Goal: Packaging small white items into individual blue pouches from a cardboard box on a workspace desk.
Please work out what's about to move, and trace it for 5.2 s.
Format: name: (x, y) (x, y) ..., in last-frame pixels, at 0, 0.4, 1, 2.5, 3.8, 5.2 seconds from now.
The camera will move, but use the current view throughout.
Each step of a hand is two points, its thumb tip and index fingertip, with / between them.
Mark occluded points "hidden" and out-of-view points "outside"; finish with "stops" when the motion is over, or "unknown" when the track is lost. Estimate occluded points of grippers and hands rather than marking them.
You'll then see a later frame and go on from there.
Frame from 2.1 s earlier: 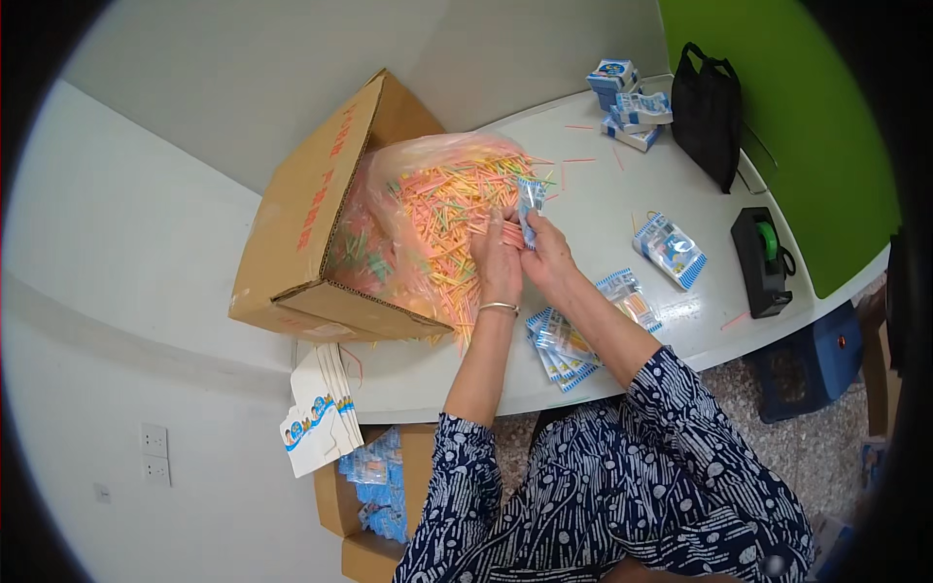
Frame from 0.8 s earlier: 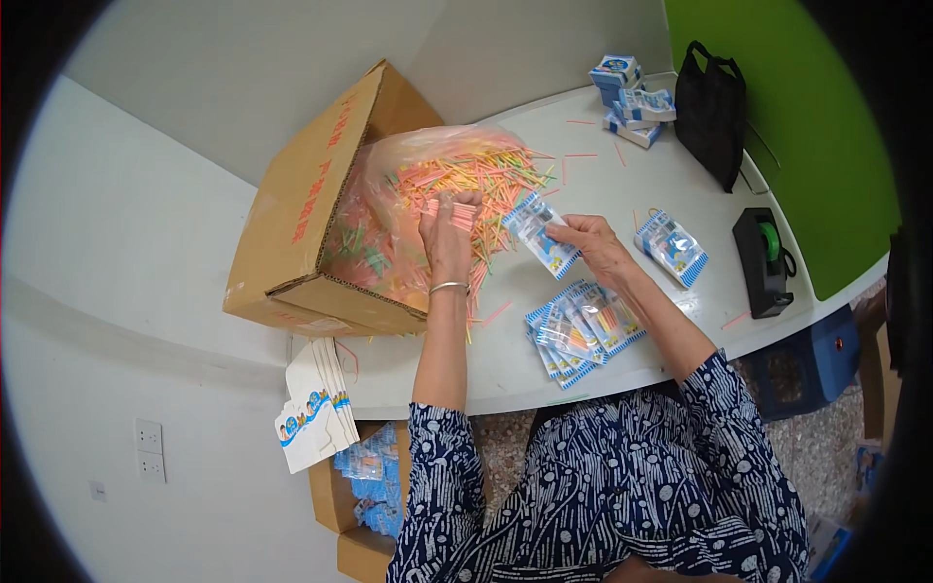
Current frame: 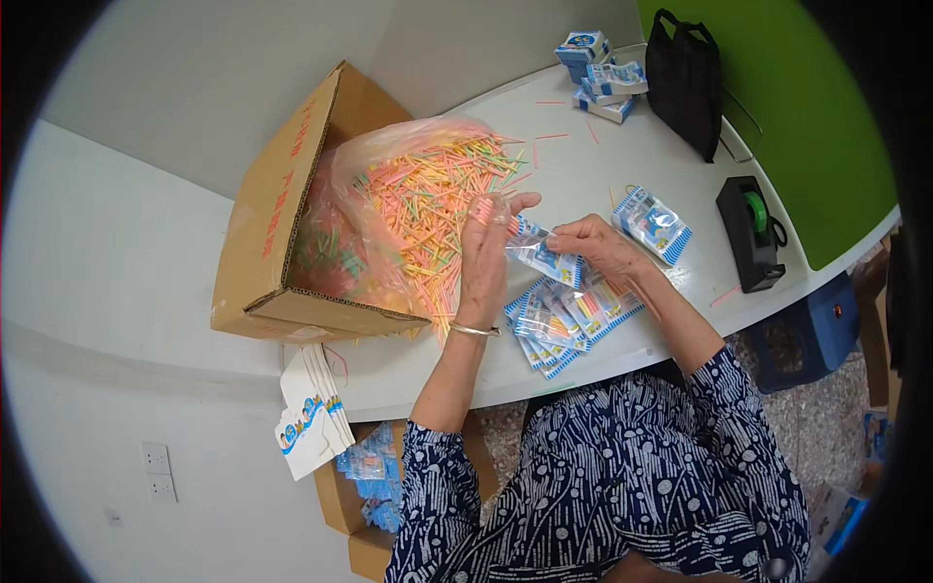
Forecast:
blue and clear pouch: (544, 251) (545, 242) (566, 261) (600, 290) stops
blue and clear pouch: (652, 224) (652, 224) (652, 224) (587, 248) (562, 244) (568, 239)
bunch of colored sticks: (488, 214) (539, 242) (567, 263) (600, 296) stops
left hand: (501, 201)/(526, 203) (527, 225)/(524, 208) (564, 248)/(557, 217) (563, 238)/(561, 232) (472, 221)/(478, 192) (467, 203)/(457, 177)
right hand: (551, 245)/(543, 253) (556, 237)/(543, 243) (564, 275)/(560, 278) (596, 251)/(598, 244) (577, 242)/(585, 255) (580, 238)/(588, 251)

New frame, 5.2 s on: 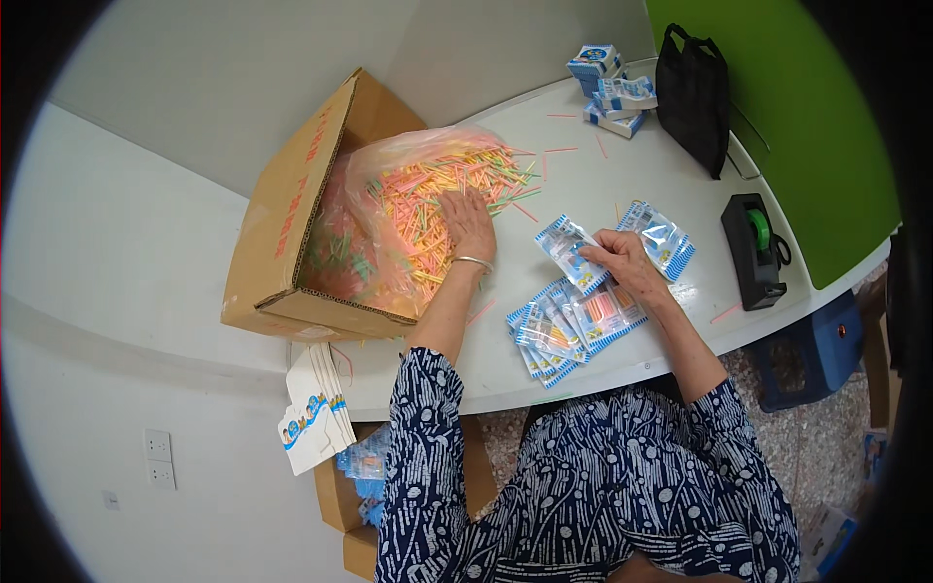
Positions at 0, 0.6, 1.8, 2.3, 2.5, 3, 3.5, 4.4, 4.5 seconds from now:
blue and clear pouch: (573, 252) (570, 252) (507, 198) (492, 201) (490, 199) (483, 197) (469, 201) (533, 252) (534, 257)
bunch of colored sticks: hidden hidden (451, 225) (463, 235) (468, 236) (462, 236) (467, 238) (462, 221) (472, 226)
left hand: (476, 213)/(468, 187) (475, 203)/(465, 200) (452, 210)/(455, 206) (470, 222)/(461, 215) (460, 219)/(457, 214) (449, 214)/(457, 200) (452, 216)/(453, 208) (433, 204)/(451, 197) (444, 206)/(465, 201)
right hand: (584, 251)/(592, 264) (584, 253)/(590, 263) (507, 201)/(502, 203) (494, 204)/(483, 204) (491, 201)/(478, 200) (485, 197)/(476, 194) (472, 198)/(467, 195) (544, 250)/(541, 252) (544, 254)/(542, 258)

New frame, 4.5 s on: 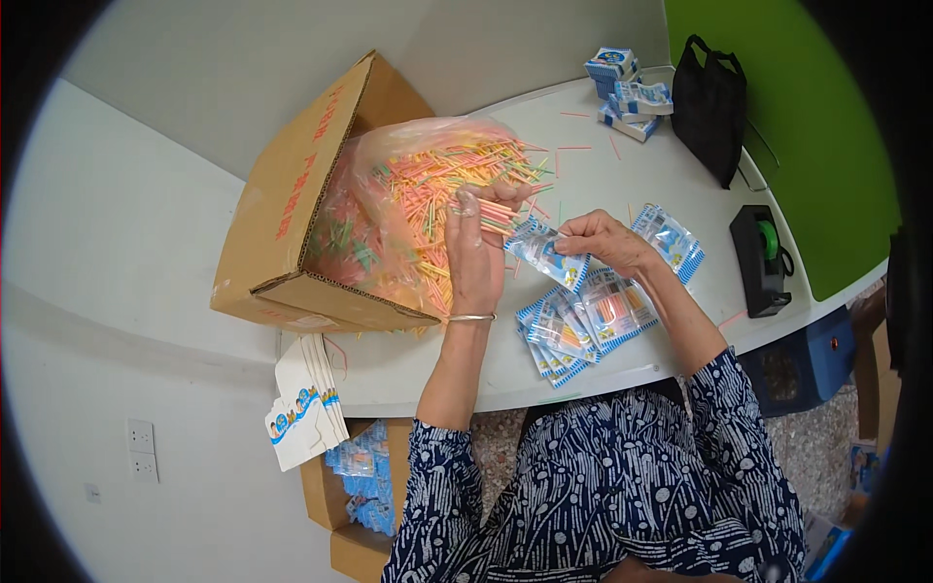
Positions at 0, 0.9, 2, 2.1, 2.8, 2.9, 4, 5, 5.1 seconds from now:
blue and clear pouch: (548, 252) (565, 264) (573, 272) (570, 272) (584, 271) (583, 274) (575, 287) (628, 313) (628, 313)
bunch of colored sticks: (491, 216) (514, 232) (554, 274) (557, 278) (578, 281) (577, 283) (570, 295) (613, 312) (613, 312)
left hand: (464, 192)/(485, 189) (495, 208)/(522, 204) (533, 242)/(539, 226) (534, 252)/(530, 223) (568, 256)/(560, 217) (566, 255)/(559, 218) (530, 230)/(520, 208) (601, 302)/(589, 270) (601, 300)/(589, 264)
right hand: (558, 250)/(555, 254) (571, 265)/(565, 267) (571, 272)/(562, 276) (567, 270)/(554, 268) (575, 286)/(573, 290) (576, 285)/(574, 290) (569, 294)/(569, 307) (663, 232)/(671, 223) (665, 227)/(671, 216)

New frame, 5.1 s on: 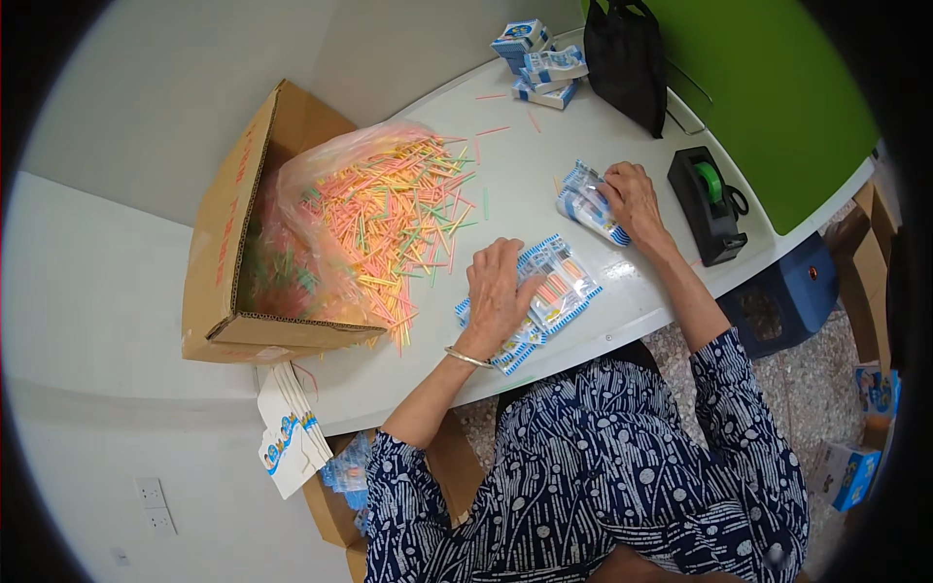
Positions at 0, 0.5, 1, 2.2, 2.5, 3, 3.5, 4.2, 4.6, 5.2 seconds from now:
blue and clear pouch: (592, 203) (528, 244) (508, 275) (492, 264) (491, 265) (489, 265) (492, 263) (483, 269) (488, 264) (492, 263)
left hand: (539, 279)/(520, 246) (522, 244)/(516, 235) (491, 256)/(490, 248) (425, 198)/(424, 184) (417, 192)/(417, 179) (431, 188)/(417, 174) (435, 185)/(418, 182) (396, 183)/(388, 185) (394, 200)/(404, 201) (413, 200)/(409, 200)
right hand: (598, 192)/(602, 179) (544, 237)/(546, 225) (520, 269)/(538, 267) (509, 268)/(528, 272) stops

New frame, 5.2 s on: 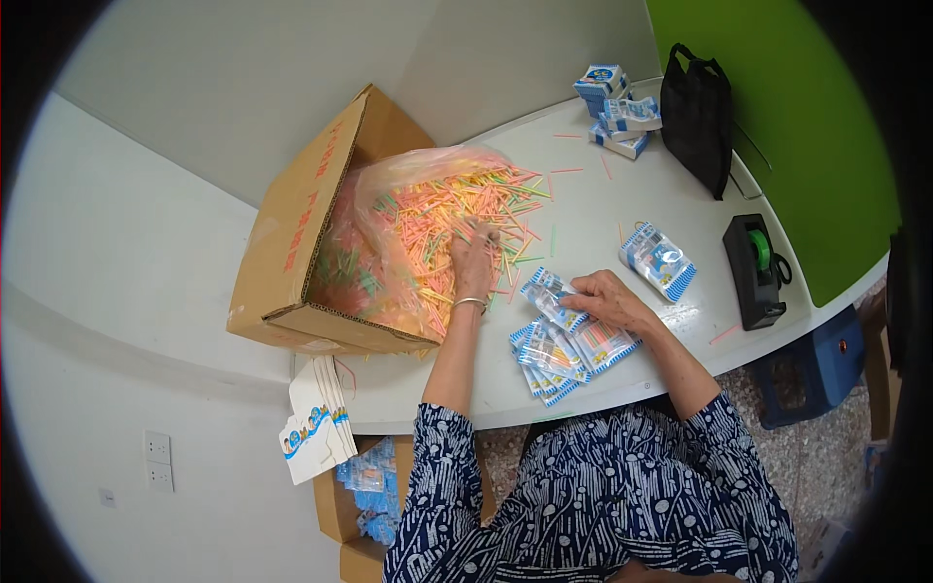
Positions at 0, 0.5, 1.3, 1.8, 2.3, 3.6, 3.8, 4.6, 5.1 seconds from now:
blue and clear pouch: (555, 297) (558, 297) (556, 288) (564, 301) (566, 299) (542, 280) (541, 283) (549, 284) (565, 295)
bunch of colored sticks: (472, 233) (494, 243) (493, 231) (504, 240) (497, 262) (537, 281) (541, 290) (555, 297) (571, 305)
left hand: (485, 223)/(481, 222) (501, 235)/(496, 227) (480, 207)/(464, 191) (501, 218)/(485, 194) (492, 242)/(479, 225) (504, 245)/(505, 224) (511, 255)/(513, 236) (550, 276)/(536, 240) (568, 287)/(558, 257)
right hand: (565, 302)/(581, 311) (566, 302)/(584, 311) (564, 297)/(559, 305) (575, 310)/(569, 322) (576, 309)/(565, 313) (549, 287)/(540, 290) (544, 284)/(534, 287) (553, 300)/(553, 305) (572, 314)/(573, 319)

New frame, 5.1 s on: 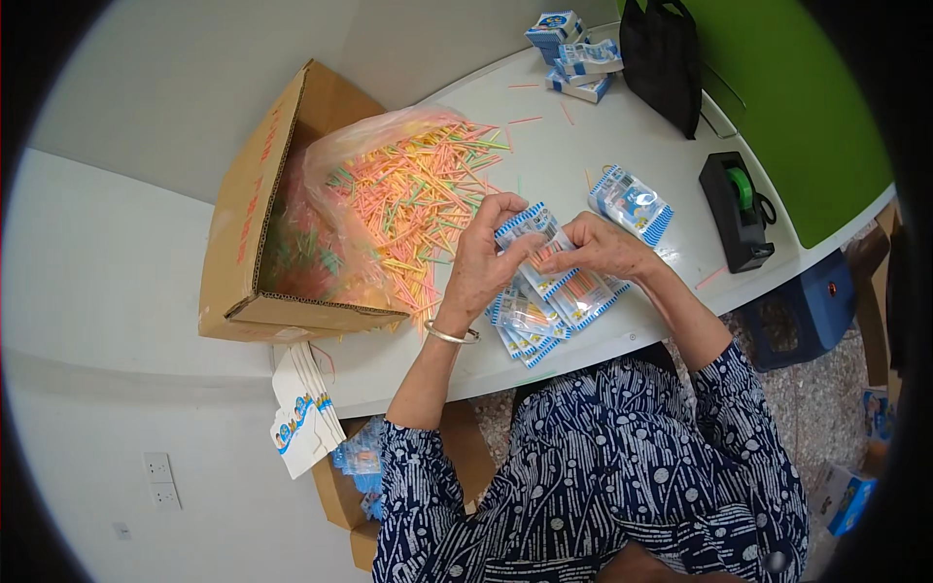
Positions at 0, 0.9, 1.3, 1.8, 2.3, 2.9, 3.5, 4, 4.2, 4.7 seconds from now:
blue and clear pouch: (536, 248) (571, 281) stops
blue and clear pouch: (631, 204) (631, 204) (628, 200) (594, 211) (572, 237) (560, 210) stops
bunch of colored sticks: (544, 258) (570, 280) stops
left hand: (537, 239)/(523, 208) (565, 272)/(553, 244) (575, 259)/(556, 220) (575, 208)/(571, 199) (550, 220)/(547, 211) (499, 243)/(454, 212) (469, 218)/(453, 206) (466, 230)/(456, 215) (457, 230)/(453, 216) (442, 207)/(440, 206)
right hand: (544, 267)/(546, 273) (624, 200)/(631, 187) (638, 196)/(642, 181) (603, 208)/(605, 194) (582, 226)/(590, 230) (578, 208)/(593, 224) (581, 207)/(595, 223) (577, 207)/(592, 224) stops

